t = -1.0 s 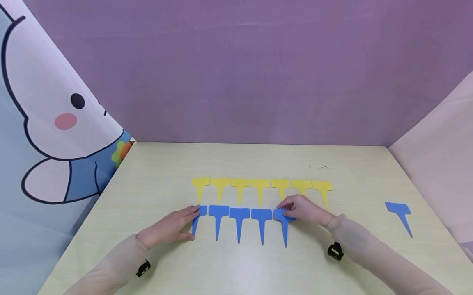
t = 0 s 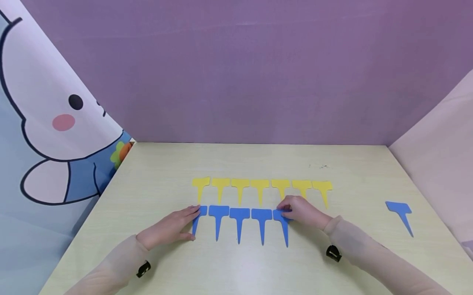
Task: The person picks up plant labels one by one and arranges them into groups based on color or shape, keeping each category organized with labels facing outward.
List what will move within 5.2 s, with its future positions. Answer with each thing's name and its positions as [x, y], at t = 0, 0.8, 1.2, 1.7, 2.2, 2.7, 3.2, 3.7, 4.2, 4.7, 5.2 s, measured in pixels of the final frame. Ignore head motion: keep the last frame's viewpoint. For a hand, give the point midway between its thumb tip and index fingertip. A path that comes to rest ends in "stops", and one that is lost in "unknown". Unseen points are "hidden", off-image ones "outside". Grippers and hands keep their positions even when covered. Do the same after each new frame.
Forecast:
right hand: [278, 213] [285, 209] [294, 207] [310, 204] [325, 201] [343, 199] [365, 199] [383, 201] [393, 203] [396, 204] [397, 205]

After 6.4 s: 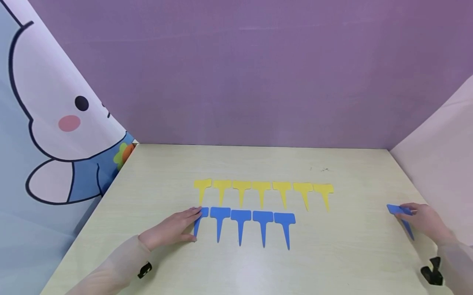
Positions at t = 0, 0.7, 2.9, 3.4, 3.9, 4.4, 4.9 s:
blue T-shaped plant label: [402, 215] [402, 215] hidden [373, 207] [359, 206] [348, 206] [337, 208]

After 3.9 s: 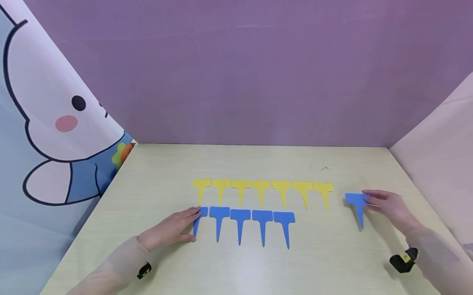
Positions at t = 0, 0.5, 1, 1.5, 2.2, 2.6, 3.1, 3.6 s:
blue T-shaped plant label: [358, 205] [348, 205] [337, 207] [323, 212] [313, 217] [312, 220] stops
right hand: [362, 195] [353, 196] [341, 197] [327, 201] [317, 207] [314, 209] [314, 213] [313, 216]

